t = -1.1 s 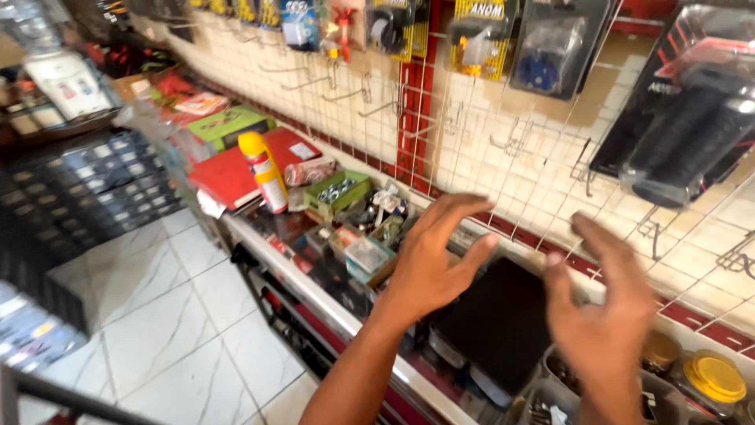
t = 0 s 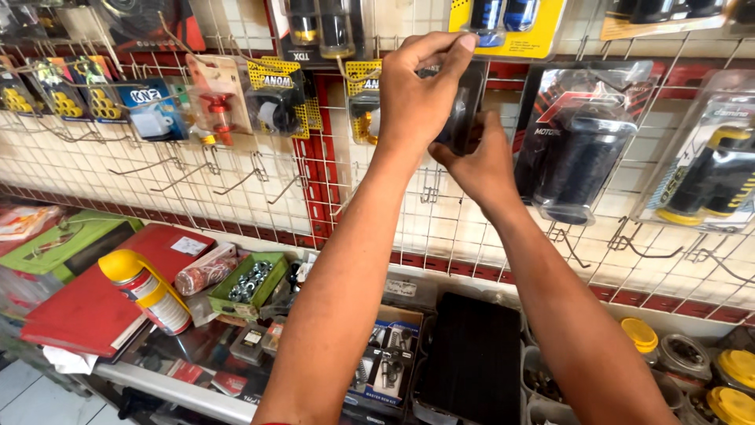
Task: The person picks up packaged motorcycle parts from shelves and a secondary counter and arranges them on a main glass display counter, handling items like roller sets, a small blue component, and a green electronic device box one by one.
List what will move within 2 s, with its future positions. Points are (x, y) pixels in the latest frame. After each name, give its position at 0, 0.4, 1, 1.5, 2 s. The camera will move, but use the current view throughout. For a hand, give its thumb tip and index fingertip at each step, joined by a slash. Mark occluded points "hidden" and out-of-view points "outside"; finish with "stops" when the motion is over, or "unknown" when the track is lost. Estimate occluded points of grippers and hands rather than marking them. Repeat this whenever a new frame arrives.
blister pack with blue part: (462, 104) (460, 109) (472, 97) (489, 151) (501, 346)
left hand: (471, 43)/(470, 35) (478, 43)/(450, 22) (473, 44)/(477, 68) (494, 183)/(470, 140) (495, 366)/(468, 334)
right hand: (432, 147)/(467, 123) (454, 147)/(475, 124) (480, 133)/(496, 108) (492, 194)/(505, 167) (494, 368)/(482, 347)

